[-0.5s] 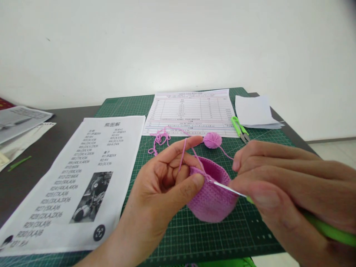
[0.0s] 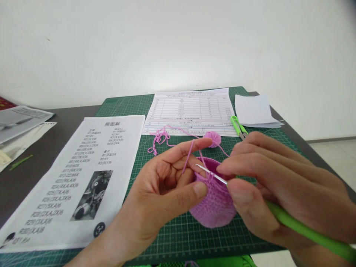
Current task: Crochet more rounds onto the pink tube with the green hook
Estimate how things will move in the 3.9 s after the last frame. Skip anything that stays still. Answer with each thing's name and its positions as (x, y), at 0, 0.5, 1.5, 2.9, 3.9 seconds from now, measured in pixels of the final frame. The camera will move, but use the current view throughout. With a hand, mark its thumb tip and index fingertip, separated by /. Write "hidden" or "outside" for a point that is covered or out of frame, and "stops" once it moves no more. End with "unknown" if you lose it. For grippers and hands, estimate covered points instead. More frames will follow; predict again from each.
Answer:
pink crocheted tube: (213, 196) (210, 182) (211, 205) (218, 210) (211, 207)
left hand: (214, 185)/(213, 143) (216, 171)/(206, 133) (210, 184)/(208, 139) (217, 203)/(195, 125) (213, 195)/(206, 138)
right hand: (228, 168)/(231, 199) (221, 156)/(235, 199) (236, 189)/(242, 219) unknown

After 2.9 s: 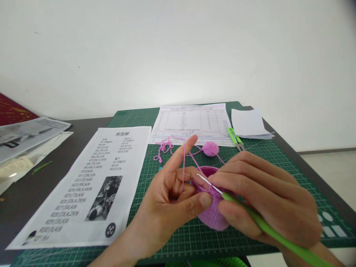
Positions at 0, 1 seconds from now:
green-handled crochet hook: (261, 222) (267, 206)
left hand: (213, 195)/(196, 137) (210, 190)/(205, 147)
right hand: (217, 193)/(215, 192) (232, 185)/(235, 208)

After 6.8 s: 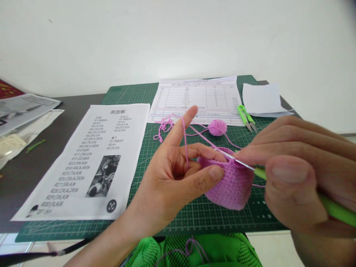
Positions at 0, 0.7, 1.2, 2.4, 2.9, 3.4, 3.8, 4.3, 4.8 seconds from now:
pink crocheted tube: (229, 181) (221, 177) (220, 180) (218, 179) (210, 163) (207, 161) (214, 177) (214, 178) (226, 187)
green-handled crochet hook: hidden hidden (315, 201) hidden (290, 192) (273, 221) (279, 217) hidden hidden
left hand: (228, 168)/(197, 108) (224, 168)/(197, 111) (224, 167)/(190, 110) (221, 170)/(196, 106) (217, 163)/(188, 101) (219, 155)/(187, 109) (211, 162)/(194, 118) (217, 162)/(193, 115) (225, 173)/(207, 121)

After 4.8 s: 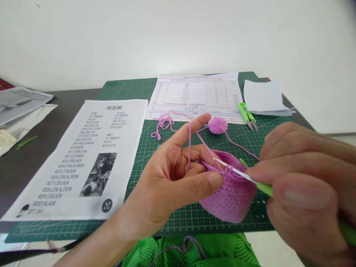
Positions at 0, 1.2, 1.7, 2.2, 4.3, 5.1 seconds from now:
pink crocheted tube: (228, 188) (213, 183) (220, 192) (219, 190) hidden (264, 175)
left hand: (227, 174)/(208, 117) (210, 165)/(203, 119) (214, 172)/(215, 125) (231, 179)/(219, 122) (195, 146)/(223, 157) (171, 122)/(187, 120)

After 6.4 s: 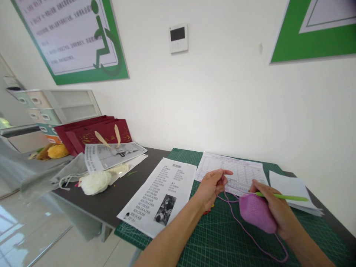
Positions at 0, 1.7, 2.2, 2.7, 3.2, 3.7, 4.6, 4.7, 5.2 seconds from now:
pink crocheted tube: (257, 212) (299, 204) (291, 206) (277, 210) (271, 210) (264, 216) (264, 206) (262, 204) (260, 207)
green-handled crochet hook: (278, 197) (311, 183) (307, 185) (292, 188) (286, 191) (279, 196) (297, 200) (299, 204) (302, 220)
left hand: (228, 171)/(230, 168) (215, 170)/(214, 173) (226, 170)/(223, 168) (235, 176)/(249, 193) (225, 171)/(232, 170) (220, 170)/(229, 165) (238, 183)/(246, 181) (239, 183)/(244, 178) (264, 201)/(260, 183)
right hand: (251, 180)/(254, 197) (293, 162)/(296, 186) (283, 167)/(286, 187) (268, 173)/(270, 194) (264, 176)/(266, 196) (255, 181)/(258, 203) (266, 177)/(264, 197) (266, 179)/(262, 197) (268, 189)/(264, 207)

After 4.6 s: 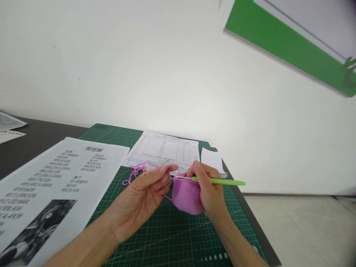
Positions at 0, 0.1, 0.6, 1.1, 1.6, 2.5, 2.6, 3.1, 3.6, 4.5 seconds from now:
pink crocheted tube: (187, 194) (186, 192) (182, 200) (177, 201) (179, 205) (181, 211) (181, 212) (179, 198) (174, 203) (179, 209)
green-handled crochet hook: (216, 181) (217, 185) (217, 204) (209, 222) (214, 217) (234, 206) (236, 209) (218, 225) (201, 227) (226, 215)
left hand: (167, 170)/(175, 167) (168, 171)/(174, 164) (187, 191)/(188, 168) (184, 186)/(184, 163) (183, 189)/(186, 166) (186, 199)/(190, 173) (187, 199)/(191, 173) (183, 190)/(183, 169) (181, 183)/(178, 165) (185, 189)/(185, 169)
right hand: (195, 161)/(189, 183) (195, 163)/(188, 183) (193, 176)/(187, 196) (185, 186)/(178, 193) (194, 184)/(183, 196) (203, 194)/(192, 210) (201, 196)/(192, 212) (187, 189)/(187, 206) (188, 197)/(180, 199) (198, 192)/(201, 213)

